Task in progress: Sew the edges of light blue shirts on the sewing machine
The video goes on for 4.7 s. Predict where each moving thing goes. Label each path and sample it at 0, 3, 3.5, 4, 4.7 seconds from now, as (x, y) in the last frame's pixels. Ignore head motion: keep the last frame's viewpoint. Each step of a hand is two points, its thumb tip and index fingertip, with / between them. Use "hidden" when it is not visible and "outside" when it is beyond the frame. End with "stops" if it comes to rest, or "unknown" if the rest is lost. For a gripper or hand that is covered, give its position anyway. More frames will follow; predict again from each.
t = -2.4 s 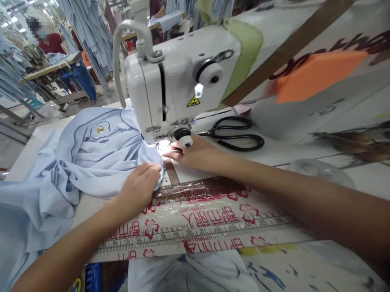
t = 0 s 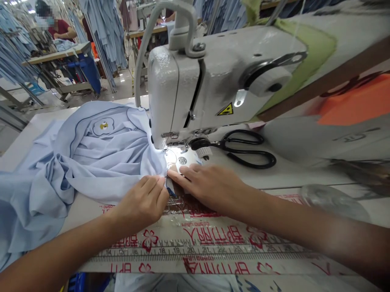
light blue shirt with embroidered pocket: (101, 158) (99, 149) (95, 151) (95, 148) (104, 154)
left hand: (163, 192)/(166, 191) (162, 168)/(169, 166) (156, 165)/(166, 165) (164, 162)/(167, 164) (163, 160)/(162, 160)

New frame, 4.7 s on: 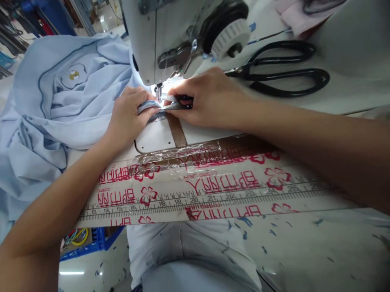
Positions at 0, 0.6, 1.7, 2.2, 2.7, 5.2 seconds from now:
light blue shirt with embroidered pocket: (73, 109) (68, 105) (63, 106) (60, 102) (60, 103) (17, 177)
small black thread snips: (178, 103) (179, 126) (180, 127) (181, 120) (176, 118) hidden
left hand: (157, 109)/(154, 109) (160, 122)/(163, 120) (161, 132)/(164, 119) (160, 128)/(163, 117) (157, 128)/(162, 114) (40, 191)/(52, 169)
right hand: (168, 109)/(168, 106) (178, 121)/(167, 120) (189, 122)/(164, 112) (183, 116)/(172, 113) (182, 111)/(167, 111) unknown

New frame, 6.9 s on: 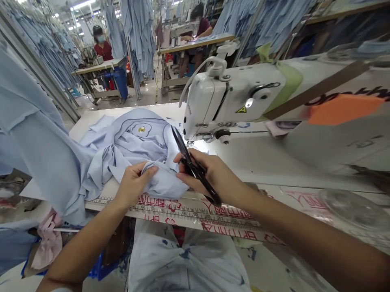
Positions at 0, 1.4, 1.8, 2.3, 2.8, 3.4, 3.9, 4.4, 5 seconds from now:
light blue shirt with embroidered pocket: (139, 154) (142, 164) (154, 181) (154, 190) (155, 189) (160, 192) stops
large black scissors: (194, 166) (180, 199) (213, 188) (210, 184) (209, 173) (212, 156) (238, 166) (213, 174) (219, 169)
left hand: (158, 167)/(158, 174) (180, 109)/(174, 109) (160, 143)/(159, 138) (158, 148)/(158, 148) (167, 151)/(166, 148) (175, 149)/(170, 147) (177, 155)/(178, 152) (176, 151)/(176, 152) (180, 153)/(179, 156)
right hand: (178, 175)/(176, 164) (190, 214)/(168, 191) (201, 190)/(193, 175) (191, 186)/(196, 169) (186, 179)/(191, 156) (187, 161)/(190, 144) (204, 166)/(206, 153) (191, 180)/(202, 156) (200, 172)/(211, 161)

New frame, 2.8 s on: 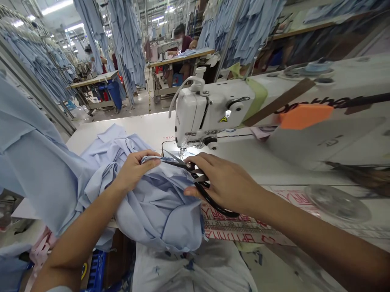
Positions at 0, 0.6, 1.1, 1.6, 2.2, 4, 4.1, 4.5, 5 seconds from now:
light blue shirt with embroidered pocket: (152, 199) (157, 202) (158, 198) (156, 200) (157, 199) (161, 198) (162, 199) (164, 202) (160, 202)
large black scissors: (201, 180) (201, 165) (224, 173) (205, 181) (210, 176) hidden (236, 207) (221, 195) (223, 189)
left hand: (161, 161)/(160, 157) (169, 159)/(164, 157) (171, 164)/(172, 161) (169, 160)/(170, 161) (173, 162)/(173, 164) (167, 154)/(159, 152) (167, 153)/(160, 152) (171, 156)/(165, 155) (167, 151)/(160, 152)
right hand: (182, 187)/(185, 163) (181, 169)/(182, 153) (197, 173)/(197, 161) (186, 187)/(194, 163) (194, 179)/(203, 167) unknown

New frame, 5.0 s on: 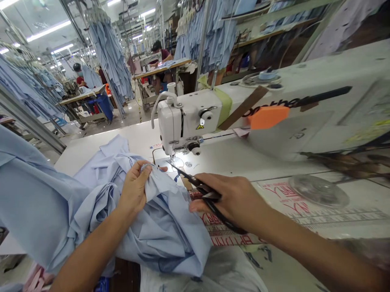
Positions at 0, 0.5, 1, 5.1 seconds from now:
light blue shirt with embroidered pocket: (152, 217) (144, 212) (147, 208) hidden
large black scissors: (208, 196) (238, 176) (243, 177) (243, 177)
small black thread snips: hidden hidden (193, 200) (241, 216)
left hand: (153, 163)/(149, 163) (144, 164)/(140, 162) (156, 223)/(158, 217) (124, 190)/(122, 172)
right hand: (191, 206)/(196, 188) (236, 174)/(228, 166) (186, 187)/(181, 195) (230, 213)/(217, 207)

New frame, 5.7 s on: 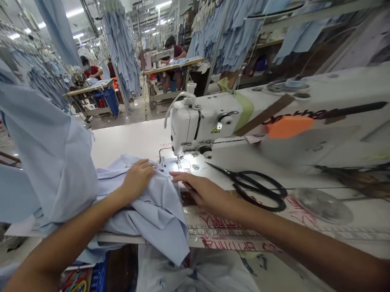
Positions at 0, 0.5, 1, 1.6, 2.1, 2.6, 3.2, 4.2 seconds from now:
light blue shirt: (143, 207) (144, 206) (129, 204) (138, 209) (154, 203) (150, 189) (153, 187) (153, 184)
small black thread snips: (188, 188) (183, 189) (184, 205) (196, 227) (194, 201) hidden hidden hidden
left hand: (152, 169)/(155, 172) (150, 179)/(147, 177) (157, 145)/(150, 149) (169, 175)/(173, 170) (139, 222)/(147, 201) (156, 242)/(157, 206) (164, 237)/(168, 234) (162, 241)/(166, 237)
right hand: (194, 191)/(175, 185) (192, 188)/(174, 187) (179, 210)/(149, 217) (189, 206)/(174, 201) (198, 190)/(176, 186) unknown

